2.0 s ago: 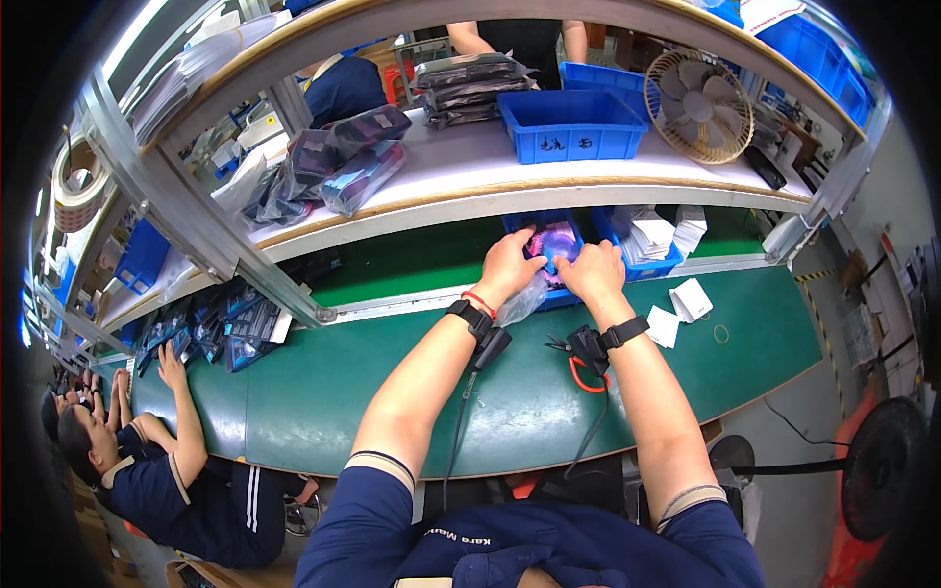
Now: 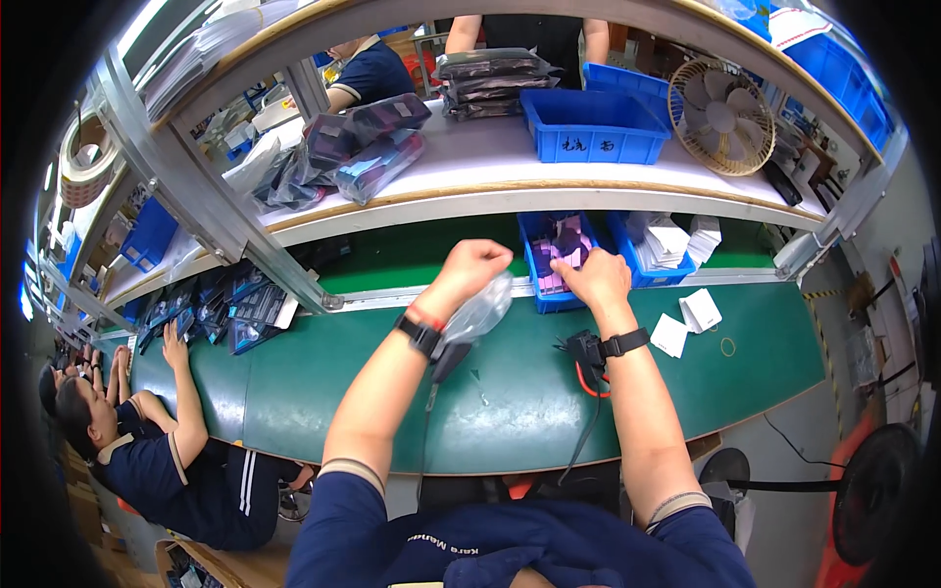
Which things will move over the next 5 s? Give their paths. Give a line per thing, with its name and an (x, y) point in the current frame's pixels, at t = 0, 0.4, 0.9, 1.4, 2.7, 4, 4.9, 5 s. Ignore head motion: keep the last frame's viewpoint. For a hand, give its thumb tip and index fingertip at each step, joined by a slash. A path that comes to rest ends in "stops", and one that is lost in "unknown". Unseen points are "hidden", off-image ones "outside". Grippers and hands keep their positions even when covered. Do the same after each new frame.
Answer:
clear plastic bag: (481, 309) (534, 276) (522, 291) (514, 302) (452, 406) (627, 469) (690, 439) (686, 440)
small transparent plastic sleeve: hidden hidden hidden hidden (556, 429) (658, 499) hidden hidden
left hand: (508, 261)/(508, 259) (548, 240)/(537, 240) (546, 239)/(547, 236) (535, 256)/(537, 247) (472, 362)/(471, 359) (643, 464)/(653, 453) (533, 452)/(573, 425) (536, 449)/(578, 423)
right hand: (560, 263)/(589, 268) (561, 276)/(586, 271) (569, 257)/(577, 263) (601, 241)/(611, 239) (584, 413)/(583, 413) (678, 468)/(684, 463) (695, 449)/(694, 448) (707, 489)/(707, 488)

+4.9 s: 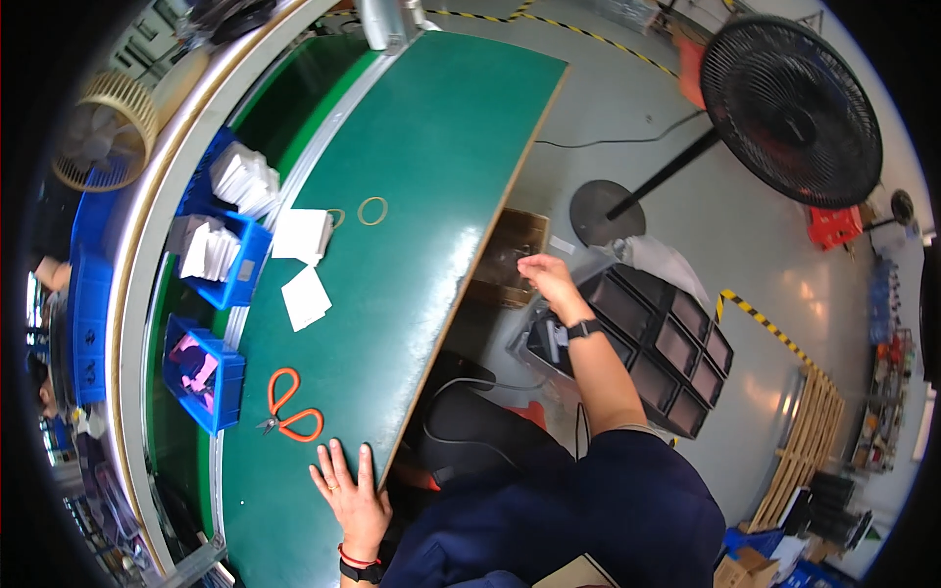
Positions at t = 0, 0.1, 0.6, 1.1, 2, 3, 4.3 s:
orange-handled scissors: (288, 410) (288, 410) (288, 410) (288, 410) (288, 410) (288, 410) (306, 392)
stack of black compartment trays: (647, 345) (647, 345) (647, 345) (647, 345) (629, 322) (606, 273) (594, 339)
left hand: (376, 487)/(359, 450) (374, 483)/(357, 446) (388, 480)/(364, 446) (384, 518)/(357, 502) (354, 458)/(326, 438) (371, 464)/(333, 442) (337, 560)/(314, 559)
right hand: (519, 268)/(519, 265) (575, 284)/(575, 281) (643, 314)/(645, 312) (641, 324)/(650, 319) (684, 382)/(689, 386) (673, 315)/(705, 321) (331, 369)/(322, 363)

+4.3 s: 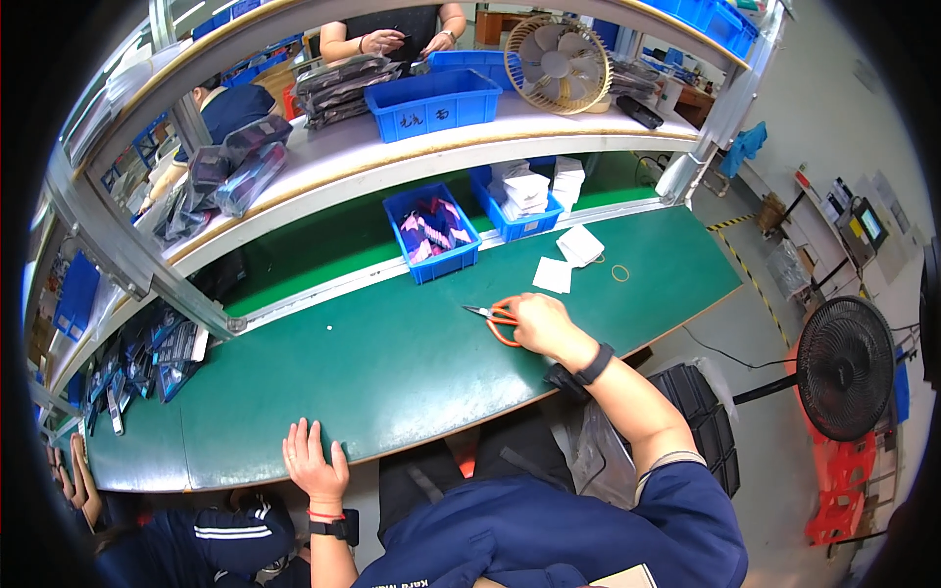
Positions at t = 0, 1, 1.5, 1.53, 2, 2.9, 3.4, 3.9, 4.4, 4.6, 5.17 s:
orange-handled scissors: (500, 319) (593, 226) (606, 241) (607, 242) (647, 148) (434, 172) (329, 154) stops
left hand: (334, 447)/(314, 426) (333, 455)/(314, 434) (333, 453)/(315, 433) (333, 452)/(315, 432) (334, 461)/(317, 441) (340, 456)/(323, 438) (358, 493)/(338, 479) (383, 538)/(395, 533) (385, 544)/(395, 533) (377, 557)/(389, 545) (335, 563)/(345, 547)
right hand: (524, 324)/(520, 317) (597, 233)/(602, 228) (610, 249)/(617, 240) (611, 249)/(618, 241) (649, 151)/(658, 151) (464, 174)/(477, 167) (373, 153)/(386, 146) (573, 440)/(560, 435) (551, 375)/(555, 379) (545, 361)/(548, 368) (568, 379)/(556, 376)

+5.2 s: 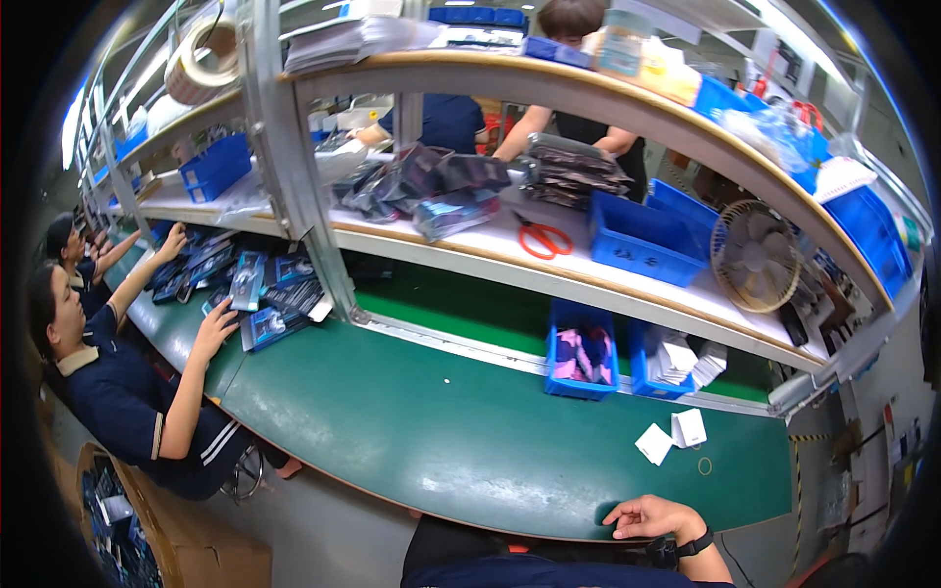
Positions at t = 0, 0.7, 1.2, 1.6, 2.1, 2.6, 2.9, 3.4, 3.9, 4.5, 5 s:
thin stack of white cards: (654, 442) (654, 442) (654, 442) (654, 442) (654, 442) (654, 442) (654, 442) (696, 416) (685, 418) stops
yellow rubber band: (704, 466) hidden hidden hidden hidden hidden hidden hidden hidden hidden (679, 441)
left hand: (297, 538)/(316, 532) (278, 427)/(302, 417) (263, 403)/(287, 391) (233, 406)/(256, 390) (180, 345)/(205, 329) (333, 467)/(334, 470) (434, 541)/(437, 533) (444, 553)/(448, 542) (473, 560)/(483, 547) (500, 551)/(512, 539) (504, 536)/(510, 528)
right hand: (615, 536)/(606, 526) (680, 452)/(678, 438) (673, 289)/(683, 261) (675, 285)/(686, 267) (668, 306)/(677, 278) (719, 405)/(729, 393) (665, 422)/(674, 406) (702, 412)/(704, 409) (673, 429)/(703, 404) (690, 450)/(711, 428) (687, 453)/(688, 449)

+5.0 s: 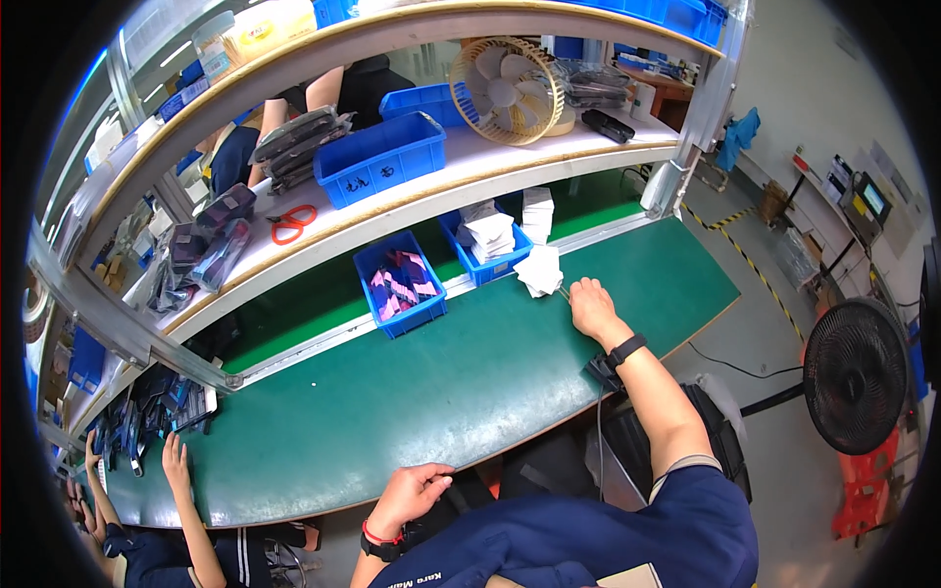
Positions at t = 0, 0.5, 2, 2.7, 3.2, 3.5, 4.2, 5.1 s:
yellow rubber band: (570, 295) (591, 315) hidden (482, 167) stops
yellow rubber band: (565, 293) (592, 314) hidden (482, 165) stops
right hand: (578, 303)/(577, 299) (595, 321)/(601, 320) (488, 155)/(487, 153) (555, 127)/(560, 116) (560, 137)/(570, 108) (559, 136)/(564, 107) (553, 137)/(555, 110) (536, 139)/(534, 113)

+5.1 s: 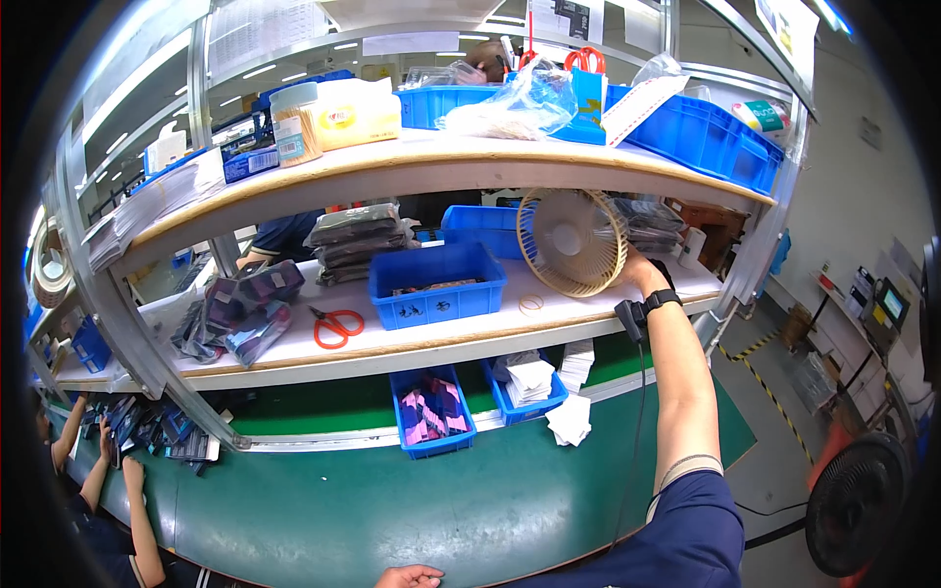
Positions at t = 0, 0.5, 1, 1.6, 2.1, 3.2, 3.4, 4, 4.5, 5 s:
cream desk fan: (572, 240) (581, 253) (595, 264) (599, 264) (605, 253) (597, 263) (597, 263) (597, 263) (597, 263) hidden
dark phone screen panel: hidden hidden hidden hidden hidden (655, 561) (655, 561) (636, 561) (609, 578) (626, 578)
left hand: (438, 585)/(442, 580) (439, 586)/(443, 582) (438, 585)/(443, 580) (439, 584)/(444, 582) (445, 587)/(450, 581) outside outside outside outside/(584, 579) (505, 539)/(509, 523)
right hand: (588, 285)/(589, 255) (592, 275)/(590, 261) (625, 276)/(620, 272) (621, 259)/(619, 256) (628, 281)/(626, 277) outside outside (624, 574)/(655, 563) (609, 583)/(629, 570) (631, 576)/(644, 565)

